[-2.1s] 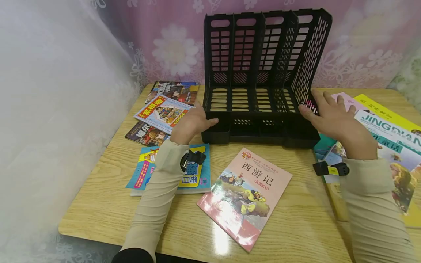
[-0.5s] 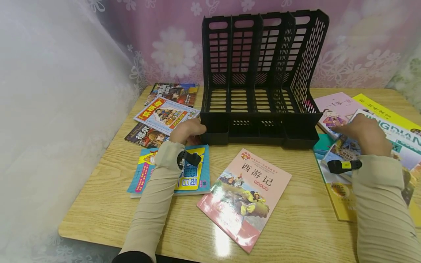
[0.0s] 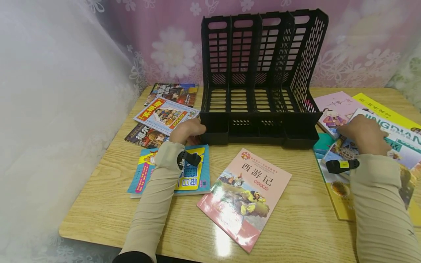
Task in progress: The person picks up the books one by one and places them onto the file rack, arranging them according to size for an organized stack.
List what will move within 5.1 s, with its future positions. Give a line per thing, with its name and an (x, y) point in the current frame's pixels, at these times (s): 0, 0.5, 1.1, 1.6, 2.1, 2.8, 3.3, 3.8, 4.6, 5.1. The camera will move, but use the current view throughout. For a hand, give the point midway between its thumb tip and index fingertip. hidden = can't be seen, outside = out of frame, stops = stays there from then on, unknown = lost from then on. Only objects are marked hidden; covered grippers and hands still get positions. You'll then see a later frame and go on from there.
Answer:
white and teal JINGDIAN fairy tale book: (388, 150) (388, 152) (387, 153) (394, 153) (389, 109) (376, 98) (365, 76) (363, 73) (343, 59) (317, 51)

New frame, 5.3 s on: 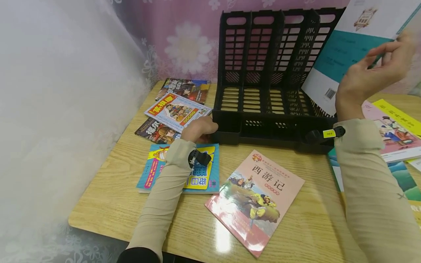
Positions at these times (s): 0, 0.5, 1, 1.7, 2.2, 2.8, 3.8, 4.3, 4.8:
white and teal JINGDIAN fairy tale book: (349, 56) (337, 59) (328, 67) stops
lilac pink book: (387, 131) (387, 131) (387, 131) (387, 131) (387, 131) (387, 131) (387, 131) (370, 127) (371, 127)
right hand: (378, 46) (354, 58) (337, 75) (345, 69) (334, 77) (331, 90) (350, 128) (350, 127) (363, 123)

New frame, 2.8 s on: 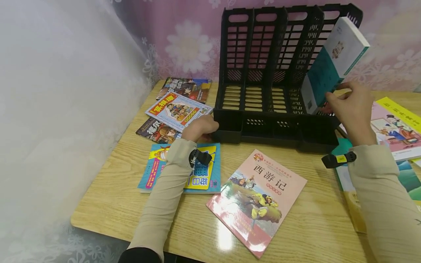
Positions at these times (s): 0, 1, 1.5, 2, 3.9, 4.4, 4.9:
lilac pink book: (388, 129) (388, 129) (382, 126) (381, 126) hidden hidden (419, 61)
right hand: (336, 88) (354, 126) (355, 125) (368, 122) unknown

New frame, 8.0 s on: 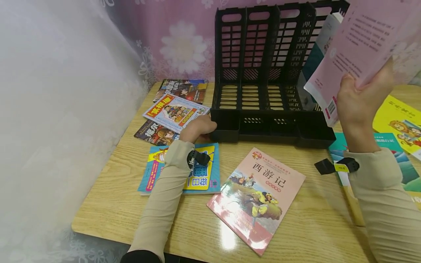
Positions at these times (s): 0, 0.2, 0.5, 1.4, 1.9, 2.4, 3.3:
lilac pink book: hidden (355, 50) (352, 47) (333, 44) (328, 45) (322, 58) (322, 62)

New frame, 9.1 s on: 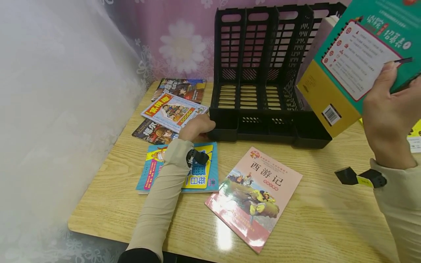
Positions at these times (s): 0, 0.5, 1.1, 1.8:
green and ochre book: (355, 64) (338, 59) (322, 45) hidden
right hand: (398, 55) (367, 44) (349, 22) unknown

